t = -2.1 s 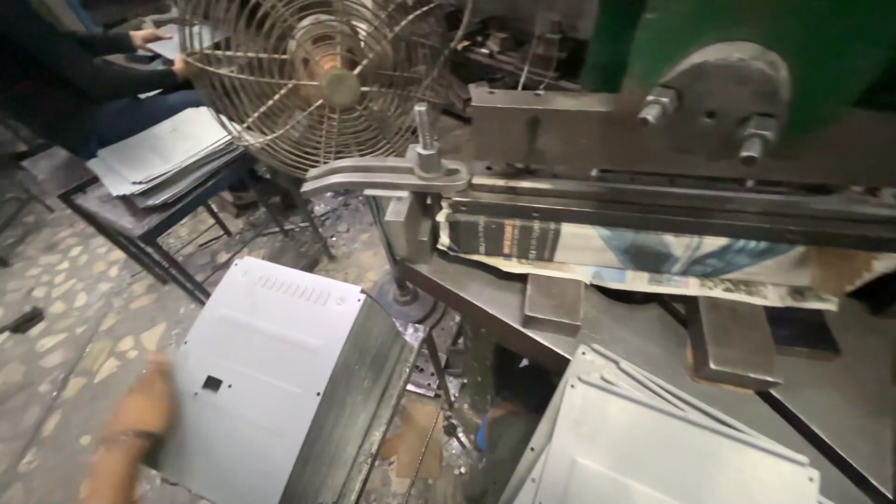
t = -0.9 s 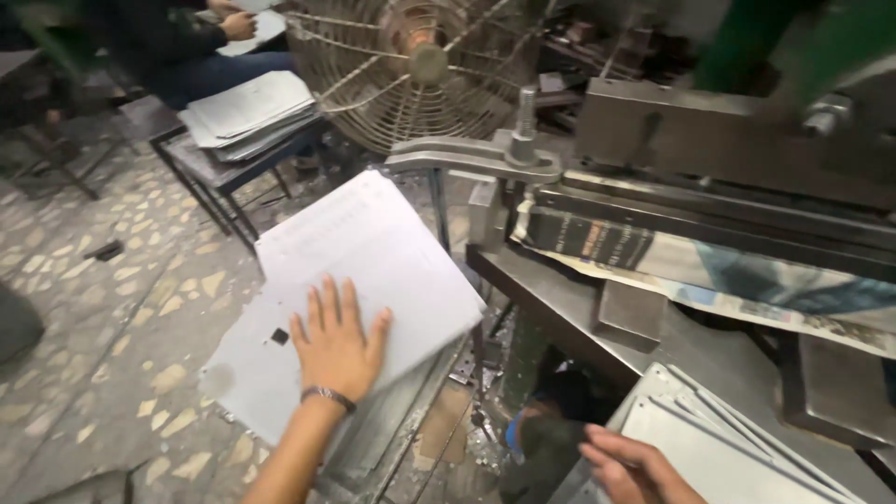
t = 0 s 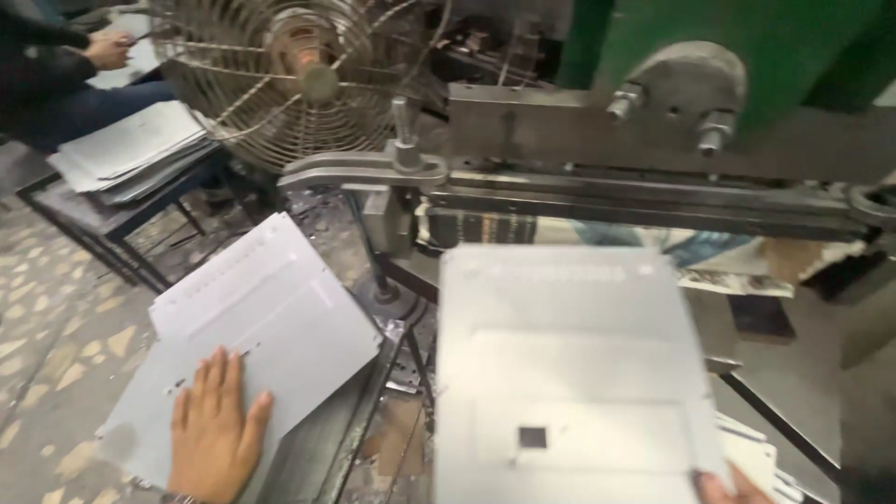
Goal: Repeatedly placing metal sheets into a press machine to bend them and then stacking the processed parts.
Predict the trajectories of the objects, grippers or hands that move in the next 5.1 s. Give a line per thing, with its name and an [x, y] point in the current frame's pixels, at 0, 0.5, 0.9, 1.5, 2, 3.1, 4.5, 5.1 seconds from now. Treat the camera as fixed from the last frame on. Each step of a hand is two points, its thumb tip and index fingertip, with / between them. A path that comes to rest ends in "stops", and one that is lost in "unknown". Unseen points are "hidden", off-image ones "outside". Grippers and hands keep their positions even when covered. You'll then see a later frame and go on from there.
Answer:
grey vented metal sheet: [571, 399] [670, 363] [696, 311] [694, 312] [696, 313] [752, 322] [621, 393] [749, 326]
grey vented metal sheet: [259, 343] [266, 355] [226, 387] [271, 325] [278, 324] [299, 331] stops
left hand: [263, 401]/[229, 356] [258, 401]/[217, 358] [347, 317]/[293, 289] [386, 330]/[358, 275] [390, 326]/[361, 273] [574, 252]/[576, 253] [746, 356]/[676, 338] [569, 241]/[571, 271]
right hand: [713, 475]/[707, 449] [808, 448]/[791, 440] [806, 356]/[768, 355] [815, 358]/[780, 354] [816, 361]/[783, 359] [825, 363]/[787, 362] [692, 475]/[653, 424] [816, 420]/[771, 391]

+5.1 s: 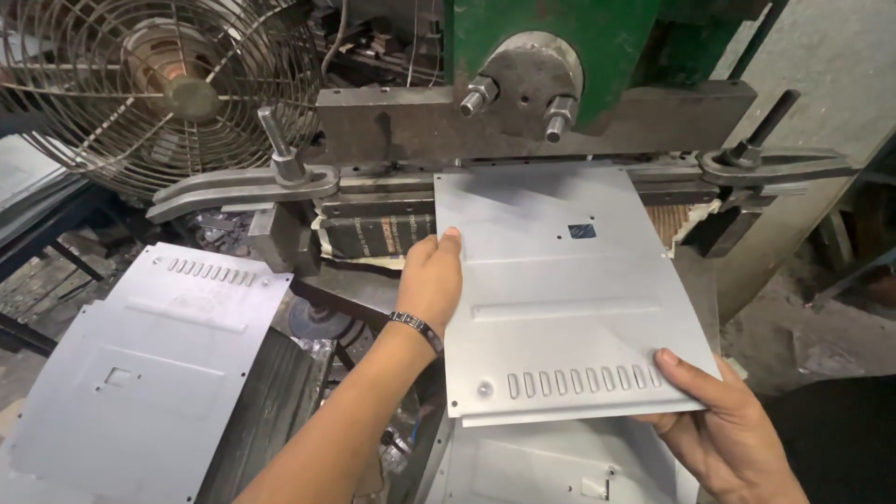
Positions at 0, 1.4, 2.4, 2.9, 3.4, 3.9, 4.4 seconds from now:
grey vented metal sheet: [563, 284] [574, 316] [595, 472] stops
grey vented metal sheet: [161, 367] [161, 367] [249, 463] [377, 420] [543, 310] [541, 312] [561, 390]
left hand: [452, 230]/[462, 258] [472, 270]/[462, 276] outside/[253, 497] [335, 401]/[289, 386] [447, 290]/[466, 291] [448, 296]/[457, 297] [454, 283]/[452, 328]
right hand: [671, 353]/[641, 335] [675, 418]/[671, 408] [357, 470]/[348, 461] [464, 433]/[468, 402] [634, 301]/[619, 295] [639, 301]/[626, 296] [699, 329]/[622, 366]

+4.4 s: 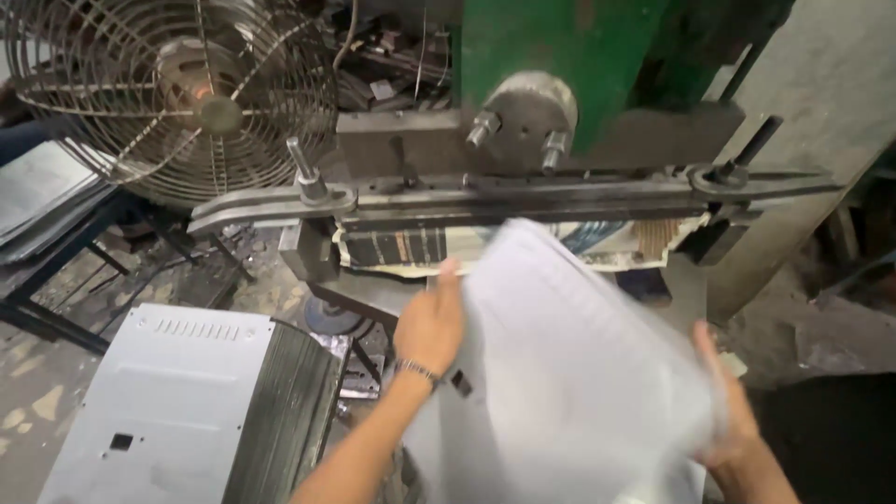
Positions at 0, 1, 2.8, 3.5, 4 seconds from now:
grey vented metal sheet: [560, 378] [540, 295] [557, 445] [529, 452] [534, 442]
stack of bent metal sheets: [555, 429] [555, 429] [560, 435] [535, 438] [538, 432]
left hand: [459, 274]/[457, 316] [461, 259]/[452, 254] [484, 422]/[481, 421] [472, 341]/[451, 356] [464, 413]/[467, 424]
right hand: [696, 322]/[620, 355] [626, 297]/[605, 296] [637, 472]/[635, 472] [651, 418]/[613, 419] [599, 461]/[605, 448]

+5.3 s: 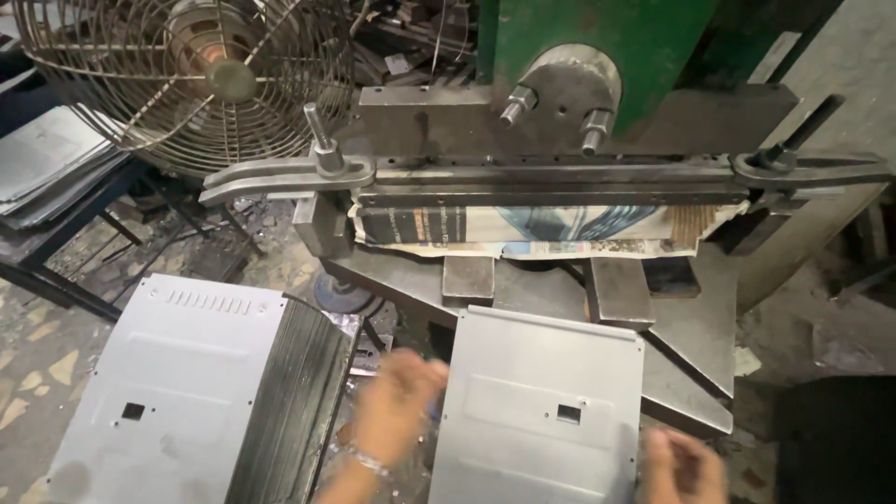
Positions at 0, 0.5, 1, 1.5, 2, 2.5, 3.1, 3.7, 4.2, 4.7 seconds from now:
grey vented metal sheet: [171, 392] [190, 426] [289, 401] [572, 280] [584, 285] [559, 332] [545, 338] [601, 281] [585, 286] [587, 316]
left hand: [425, 365]/[417, 361] [143, 441]/[90, 449] [205, 472]/[226, 456] [489, 260]/[500, 278] [481, 235]/[497, 241] [461, 256]/[469, 278] [532, 287]/[495, 237] [496, 256]/[509, 253] [492, 259]/[493, 259] [479, 299]/[479, 285]
right hand: [658, 438]/[666, 438] [656, 468]/[649, 467] [568, 390]/[543, 392] [652, 262]/[636, 272] [650, 269]/[634, 277] [666, 300]/[630, 296] [619, 340]/[597, 332] [687, 294]/[658, 294] [680, 300]/[651, 306] [673, 337]/[662, 339]

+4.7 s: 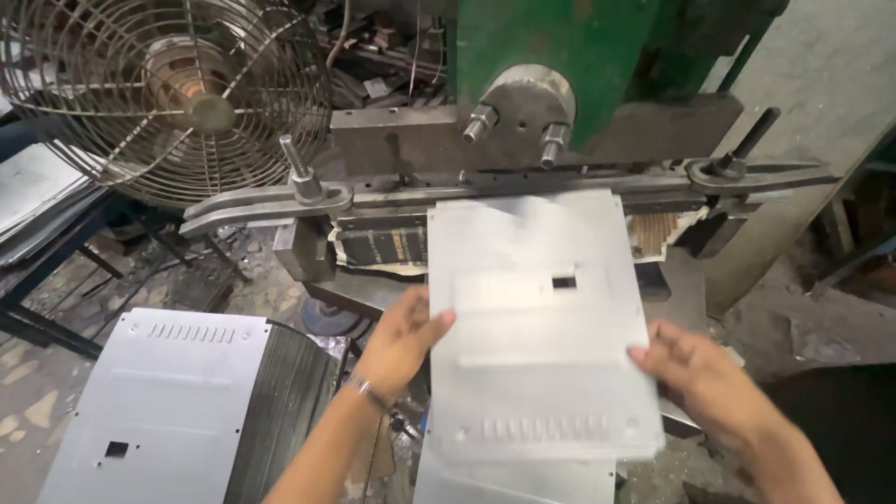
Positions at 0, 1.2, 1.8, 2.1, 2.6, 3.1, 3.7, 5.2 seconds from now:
grey vented metal sheet: [539, 325] [546, 457] stops
grey vented metal sheet: [157, 427] [323, 402] [538, 295] [539, 295] [538, 298] [529, 350] [498, 358] [545, 294]
left hand: [448, 315]/[449, 302] [253, 472]/[262, 456] [457, 287]/[469, 281] [456, 289]/[467, 282] [456, 289]/[469, 286] [413, 276]/[425, 312] [487, 301]/[441, 246] [460, 256]/[471, 262]
right hand: [629, 341]/[621, 343] [530, 388]/[495, 394] [614, 279]/[599, 286] [613, 279]/[598, 286] [611, 282]/[597, 289] [668, 322]/[601, 347] [568, 356]/[557, 357] [618, 284]/[599, 290]

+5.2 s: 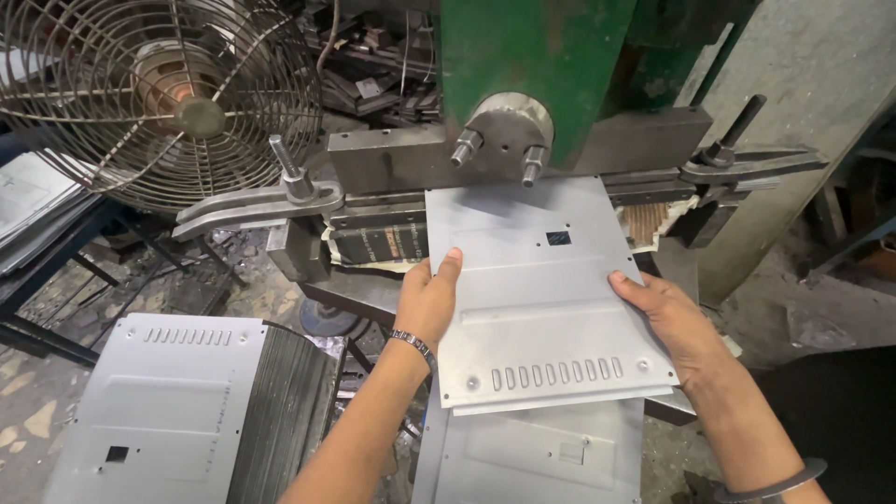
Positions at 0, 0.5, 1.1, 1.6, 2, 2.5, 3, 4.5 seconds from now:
grey vented metal sheet: [539, 287] [531, 303] [543, 450] [543, 450] [543, 450] [543, 450] [543, 450] hidden
grey vented metal sheet: [157, 430] [157, 430] [157, 451] [329, 435] [522, 293] [525, 291] [530, 288] [448, 364]
left hand: [455, 252]/[466, 258] [451, 295]/[452, 287] [94, 474]/[92, 482] [229, 480]/[227, 450] [442, 291]/[450, 313] [448, 287]/[451, 314] [448, 283]/[456, 305] [548, 335]/[533, 313]
right hand: [612, 276]/[594, 283] [615, 309]/[607, 308] [685, 358]/[662, 362] [550, 385]/[518, 394] [611, 273]/[600, 285] [610, 273]/[601, 281] [613, 270]/[600, 280] [541, 374]/[522, 359]

